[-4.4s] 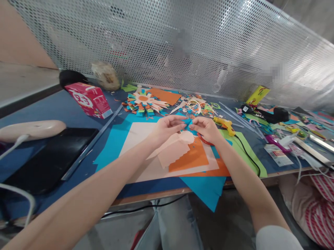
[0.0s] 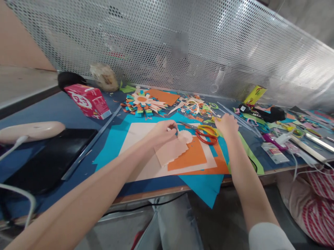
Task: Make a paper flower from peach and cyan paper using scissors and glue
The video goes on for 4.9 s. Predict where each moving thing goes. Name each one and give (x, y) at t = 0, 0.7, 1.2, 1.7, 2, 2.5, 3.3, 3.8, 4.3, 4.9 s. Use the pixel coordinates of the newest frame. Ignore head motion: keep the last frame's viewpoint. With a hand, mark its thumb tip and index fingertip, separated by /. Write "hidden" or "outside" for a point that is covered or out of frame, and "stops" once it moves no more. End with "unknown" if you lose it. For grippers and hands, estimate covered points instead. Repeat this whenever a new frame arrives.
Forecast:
small cyan paper circle: (176, 131) (174, 135) (169, 129) (167, 131) (168, 132) (169, 133) hidden hidden hidden hidden
serrated peach paper circle: (185, 137) (185, 137) (185, 137) (185, 137) (185, 137) (185, 137) (187, 144) stops
yellow hot glue gun: (219, 121) (229, 112) (205, 120) (197, 130) (196, 130) (196, 127) (200, 124) (203, 125) (203, 128) (195, 130)
left hand: (174, 131)/(177, 132) (176, 139)/(175, 142) (166, 130)/(169, 133) (165, 128)/(168, 132) (166, 129)/(168, 133) (167, 130)/(170, 133) (169, 138)/(171, 143) stops
right hand: (215, 118)/(224, 117) (224, 117)/(233, 115) (206, 126)/(210, 116) (203, 133)/(201, 128) (202, 132)/(200, 128) (204, 129)/(200, 121) (209, 126)/(207, 123) (213, 127)/(212, 125) (212, 128)/(212, 128) (204, 130)/(204, 131)

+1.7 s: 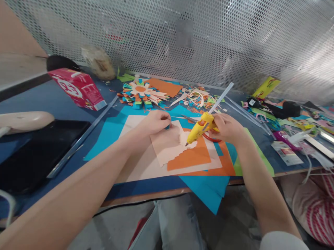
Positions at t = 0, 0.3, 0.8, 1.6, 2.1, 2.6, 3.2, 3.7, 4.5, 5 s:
yellow hot glue gun: (202, 126) (200, 126) (201, 122) (206, 119) (209, 120) (209, 124) (200, 126) (199, 126) (198, 127) (202, 128)
left hand: (166, 123)/(169, 127) (167, 124)/(169, 127) (167, 125)/(171, 128) (170, 134)/(172, 139) stops
right hand: (209, 129)/(207, 123) (207, 128)/(205, 123) (210, 124)/(205, 116) (215, 122)/(213, 118) (220, 123)/(219, 120) (219, 124)/(219, 124) (210, 126)/(210, 127) (205, 129)/(207, 125) (208, 128)/(207, 127) (212, 127)/(210, 127)

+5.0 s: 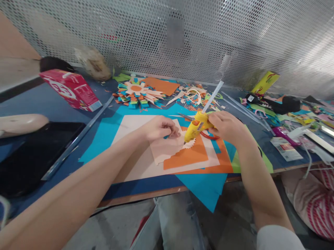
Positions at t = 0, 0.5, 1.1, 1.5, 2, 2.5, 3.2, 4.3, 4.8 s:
yellow hot glue gun: (197, 126) (203, 123) (194, 123) (194, 124) (199, 125) (201, 119) (196, 122) (203, 116) (213, 107)
right hand: (209, 124)/(207, 124) (214, 121)/(212, 121) (201, 127)/(204, 121) (202, 127)/(203, 123) (210, 125)/(208, 125) (209, 122)/(211, 119) (207, 123)/(205, 122) (209, 122)/(211, 116) (216, 116)/(222, 107)

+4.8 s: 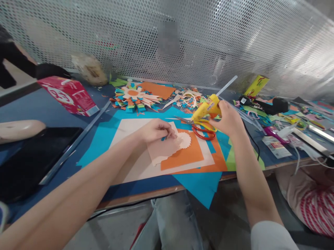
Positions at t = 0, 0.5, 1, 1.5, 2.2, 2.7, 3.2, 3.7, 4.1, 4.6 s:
small cyan paper circle: hidden (172, 131) (178, 125) (190, 128) (187, 137) (187, 140) (189, 141) (188, 141) (189, 136) (189, 132)
serrated peach paper circle: (183, 140) (184, 141) (184, 141) (184, 141) (184, 142) (185, 146) (183, 146) (182, 147) (180, 149) (178, 145)
yellow hot glue gun: (207, 110) (217, 114) (218, 117) stops
left hand: (165, 135)/(166, 139) (169, 130)/(174, 132) (179, 126)/(179, 119) (179, 133)/(176, 133) (178, 133)/(177, 135) (175, 137)/(177, 138) (175, 137)/(177, 139) (179, 135)/(180, 137) (180, 138)/(184, 141) (178, 133)/(179, 135)
right hand: (211, 117)/(215, 109) (218, 116)/(224, 114) (181, 127)/(184, 126) (189, 125)/(192, 124) (187, 136)/(190, 136) (187, 138)/(190, 138) (190, 140)/(192, 141) (189, 139)/(191, 140) (189, 136)/(194, 136) (189, 132)/(193, 131)

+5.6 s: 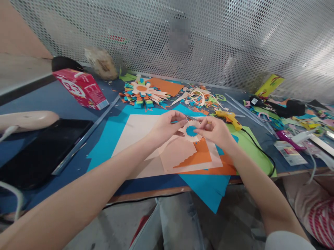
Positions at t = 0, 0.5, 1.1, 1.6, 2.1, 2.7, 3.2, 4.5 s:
left hand: (189, 120)/(185, 120) (190, 119)/(185, 119) (191, 120)/(185, 119) (193, 120)/(189, 119) (191, 121)/(189, 118) (190, 121)/(190, 119) (194, 129)/(193, 120) (185, 135)/(190, 129)
right hand: (193, 132)/(202, 130) (195, 130)/(203, 129) (197, 129)/(204, 126) (198, 128)/(207, 120) (201, 120)/(205, 118) (197, 131)/(202, 119) (196, 132)/(200, 120) (197, 138)/(189, 135)

